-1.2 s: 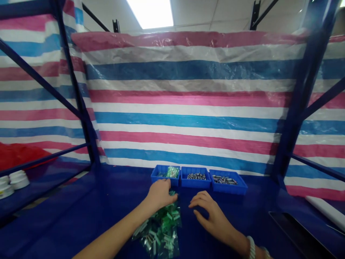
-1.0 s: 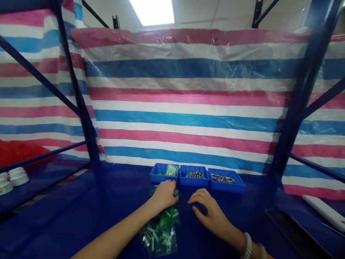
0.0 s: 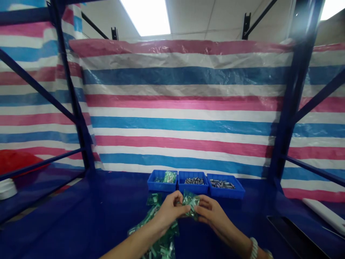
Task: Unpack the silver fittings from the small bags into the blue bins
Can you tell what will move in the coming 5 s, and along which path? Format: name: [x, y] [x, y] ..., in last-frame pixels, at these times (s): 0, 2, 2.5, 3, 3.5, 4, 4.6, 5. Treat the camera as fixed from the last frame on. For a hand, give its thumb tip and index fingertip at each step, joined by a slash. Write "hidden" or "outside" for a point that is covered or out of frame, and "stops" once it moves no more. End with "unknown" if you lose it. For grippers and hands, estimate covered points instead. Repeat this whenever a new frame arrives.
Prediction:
small green bag of fittings: [190, 204] [160, 177] hidden hidden hidden hidden hidden hidden
small green bag of fittings: hidden [186, 210] [194, 212] [195, 209] [189, 208] [197, 217] [157, 167] [159, 176]
left hand: [190, 206]/[180, 204] [160, 175]/[159, 172] [177, 189]/[178, 179] [183, 204]/[186, 197] [189, 202]/[183, 205] [188, 219]/[194, 226] [156, 163]/[157, 164] [158, 174]/[157, 169]
right hand: [193, 205]/[192, 201] [193, 217]/[187, 218] [199, 214]/[197, 217] [200, 211]/[198, 215] [193, 206]/[194, 209] [205, 213]/[199, 221] [207, 200]/[204, 192] [206, 203]/[203, 197]

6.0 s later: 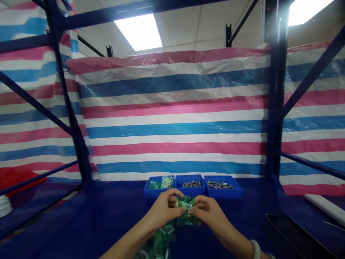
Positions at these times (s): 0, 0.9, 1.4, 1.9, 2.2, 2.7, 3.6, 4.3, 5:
small green bag of fittings: [187, 210] [161, 188] [156, 186] hidden hidden hidden hidden hidden hidden
small green bag of fittings: hidden hidden hidden hidden hidden hidden [168, 216] [182, 221] [179, 206]
left hand: [188, 209]/[184, 203] [157, 183]/[157, 185] [157, 180]/[158, 176] [174, 194]/[178, 193] [188, 215]/[183, 211] [170, 216]/[174, 220] [167, 216]/[168, 210] [183, 217]/[179, 209] [169, 203]/[169, 204]
right hand: [186, 210]/[193, 211] [192, 208]/[189, 204] [188, 226]/[183, 225] [188, 209]/[187, 215] [188, 211]/[189, 211] [199, 218]/[190, 224] [198, 211]/[192, 211] [188, 215]/[187, 217] [198, 213]/[191, 212]

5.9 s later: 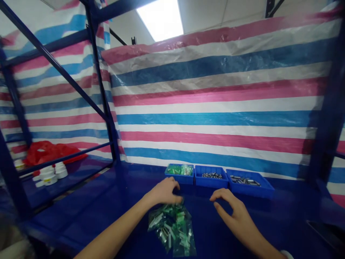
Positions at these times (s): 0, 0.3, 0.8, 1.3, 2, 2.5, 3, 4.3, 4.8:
small green bag of fittings: [177, 203] [190, 195] [209, 199] [213, 206] [173, 168] hidden hidden hidden hidden
small green bag of fittings: hidden hidden hidden hidden hidden hidden [201, 190] [202, 185] [174, 168]
left hand: [179, 197]/[180, 189] [194, 206]/[194, 191] [207, 199]/[203, 191] [200, 209]/[207, 216] [172, 160]/[170, 159] [182, 192]/[185, 184] [202, 191]/[199, 188] [194, 179]/[194, 179] [172, 163]/[171, 162]
right hand: [217, 203]/[212, 203] [213, 202]/[211, 196] [211, 201]/[211, 199] [227, 207]/[221, 212] [213, 203]/[208, 200] [211, 217]/[203, 211] [214, 199]/[212, 192] [216, 195]/[214, 192] [213, 196]/[212, 198]

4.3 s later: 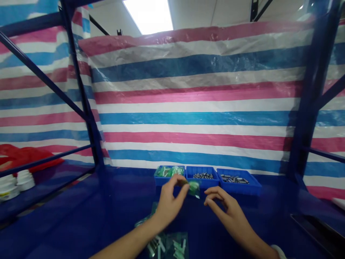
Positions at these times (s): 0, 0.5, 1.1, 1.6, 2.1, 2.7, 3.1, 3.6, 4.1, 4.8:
small green bag of fittings: [194, 189] [164, 171] [166, 171] hidden hidden hidden hidden hidden hidden hidden
small green bag of fittings: [177, 246] [177, 246] [180, 250] [200, 228] [199, 204] [197, 194] [166, 172] [167, 171] hidden hidden
small green bag of fittings: [156, 209] [156, 209] [156, 209] [156, 209] [156, 209] [156, 209] [156, 209] [156, 209] [156, 209] [200, 202]
left hand: [185, 183]/[185, 183] [162, 166]/[161, 165] [160, 169]/[165, 164] [199, 239]/[197, 224] [201, 201]/[196, 201] [183, 190]/[187, 191] [165, 167]/[164, 165] [165, 165]/[163, 162] [163, 189]/[162, 183] [198, 199]/[195, 189]
right hand: [208, 198]/[206, 195] [205, 200]/[204, 201] outside/[177, 247] [205, 247]/[197, 229] [201, 208]/[201, 208] [218, 205]/[209, 201] [218, 198]/[213, 193] [215, 200]/[210, 194] [210, 205]/[205, 202] [204, 201]/[205, 204]

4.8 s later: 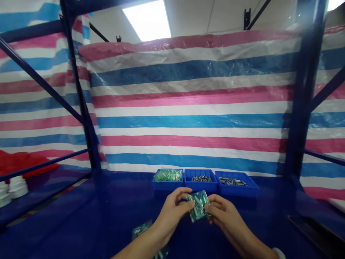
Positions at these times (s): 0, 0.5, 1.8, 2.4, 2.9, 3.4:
small green bag of fittings: [198, 205] [197, 204] [186, 194] [175, 176] [173, 177] hidden
small green bag of fittings: [142, 232] [142, 232] [142, 232] [142, 232] [142, 232] [180, 205]
left hand: [197, 203]/[194, 192] [193, 201]/[188, 193] [181, 191]/[182, 185] [176, 173]/[175, 170] [154, 216]/[159, 206] [182, 214]/[181, 196]
right hand: [203, 204]/[204, 207] [203, 204]/[203, 207] [195, 198]/[193, 185] [176, 172]/[177, 170] [193, 189]/[186, 185] [207, 214]/[202, 204]

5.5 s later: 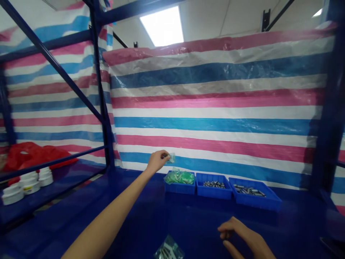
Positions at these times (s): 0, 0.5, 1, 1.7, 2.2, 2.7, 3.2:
small green bag of fittings: [170, 157] [174, 170] [176, 175] hidden hidden hidden hidden
small green bag of fittings: [169, 250] [169, 250] [169, 250] [215, 217] [216, 226] [219, 226] [190, 158]
left hand: [170, 156]/[169, 156] [176, 166]/[176, 163] [170, 222]/[179, 204] [218, 220]/[210, 210] [216, 225]/[209, 222] [211, 234]/[219, 223] [189, 158]/[190, 159]

